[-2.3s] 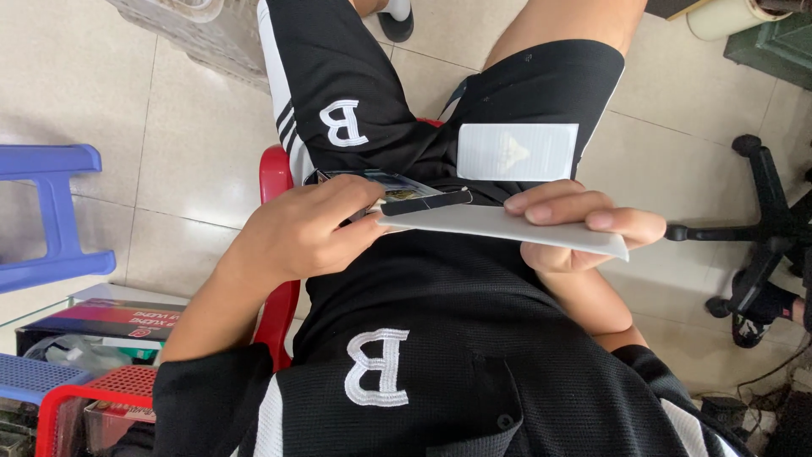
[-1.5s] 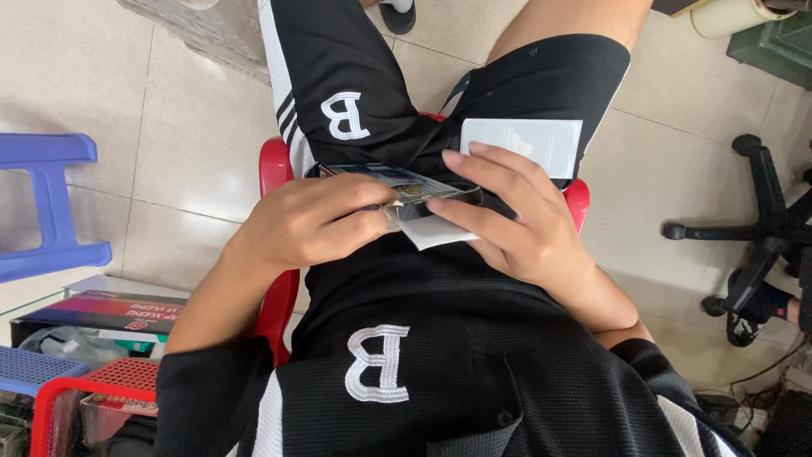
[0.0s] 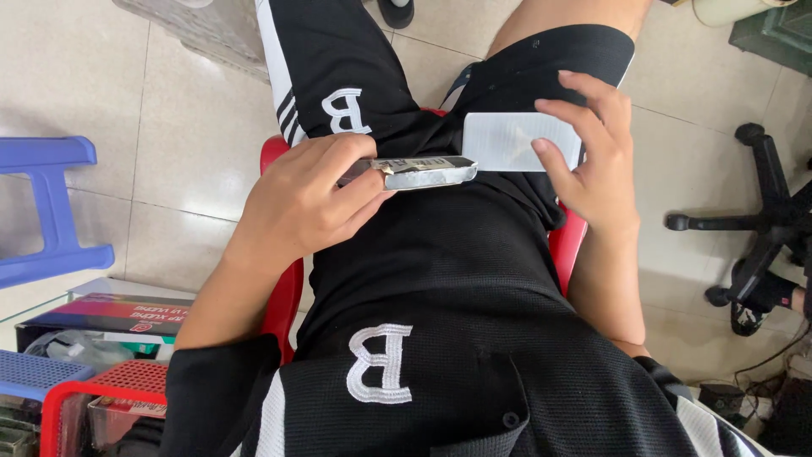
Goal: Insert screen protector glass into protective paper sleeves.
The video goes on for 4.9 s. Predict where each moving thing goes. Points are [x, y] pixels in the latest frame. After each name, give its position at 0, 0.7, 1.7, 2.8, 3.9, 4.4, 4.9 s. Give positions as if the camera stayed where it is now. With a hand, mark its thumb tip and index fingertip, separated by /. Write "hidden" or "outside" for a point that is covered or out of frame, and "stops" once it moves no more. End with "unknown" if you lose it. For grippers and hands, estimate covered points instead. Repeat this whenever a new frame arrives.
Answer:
screen protector retail box: [406, 171] [384, 142] [366, 182] [333, 175] stops
white paper sleeve: [520, 142] [516, 145] [547, 150] [525, 202] [477, 114] [365, 37] [363, 16]
black screen protector glass: hidden hidden hidden hidden [497, 132] [433, 66] [429, 47]
left hand: [387, 188]/[370, 181] [391, 105]/[402, 33] [402, 132]/[400, 89] [501, 204]/[499, 221] [462, 131]/[530, 128] [365, 57]/[470, 30] [355, 39]/[467, 15]
right hand: [532, 145]/[543, 111] [549, 147]/[579, 95] [595, 124]/[661, 64] [563, 175]/[586, 90] [592, 64]/[647, 26] [481, 243]/[461, 148] [407, 248]/[379, 177]

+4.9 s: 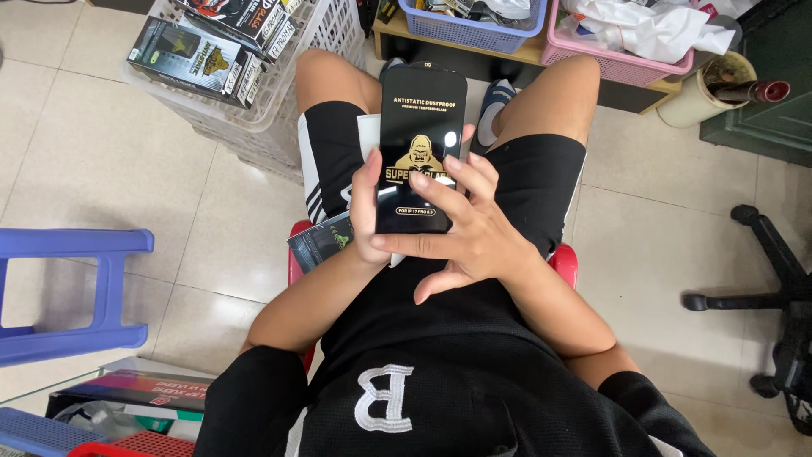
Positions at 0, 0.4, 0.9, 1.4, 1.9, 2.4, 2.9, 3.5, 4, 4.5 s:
white paper sleeve: [368, 137] [389, 147] [441, 169] [461, 209] [467, 197] [470, 195] [469, 194] [474, 198] [468, 195] [451, 185]
black screen protector glass: [420, 152] [441, 169] [478, 198] [529, 194] [628, 169] [593, 162] [590, 153] [596, 159] [538, 164] [468, 170]
left hand: [368, 150]/[447, 131] [391, 160]/[443, 158] [440, 177]/[498, 201] [452, 195]/[473, 194] [461, 193]/[464, 179] [464, 192]/[468, 170] [466, 192]/[468, 175] [469, 196]/[470, 185] [468, 188]/[468, 176] [455, 180]/[453, 165]
right hand: [411, 307]/[386, 246] [483, 274]/[414, 188] [569, 135]/[510, 97] [581, 162]/[595, 128] [736, 161]/[759, 158] [675, 172]/[713, 163] [667, 141]/[701, 137] [678, 147]/[710, 139] [595, 157]/[631, 152] [487, 186]/[501, 176]

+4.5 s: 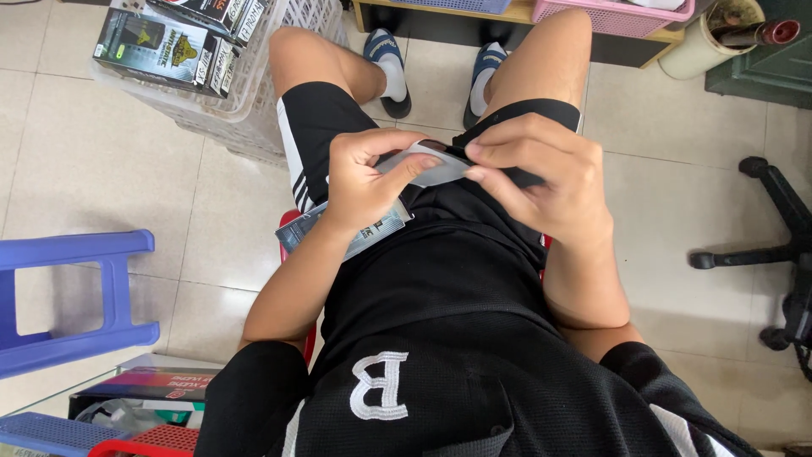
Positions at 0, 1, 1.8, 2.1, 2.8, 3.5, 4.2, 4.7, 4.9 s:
screen protector retail box: [343, 230] [367, 212] [370, 211] [374, 214] [366, 219] [359, 212] [370, 209] [365, 206] [361, 203]
white paper sleeve: [429, 166] [445, 153] [512, 238] [465, 247] [465, 250] [473, 246] [451, 258] [442, 239] [441, 228]
left hand: [434, 160]/[431, 144] [397, 236]/[380, 179] [396, 249]/[382, 214] [393, 250]/[373, 227] [372, 252]/[362, 253] [368, 234]/[356, 230] [354, 239]/[353, 236] [360, 238]/[358, 230] [357, 237]/[357, 225]
right hand: [466, 165]/[479, 154] [468, 155]/[470, 146] [529, 227]/[549, 220] [501, 257]/[506, 239] [495, 252]/[498, 232] [513, 254]/[514, 243] [482, 262]/[486, 246] [464, 244]/[469, 224] [453, 226]/[461, 209]

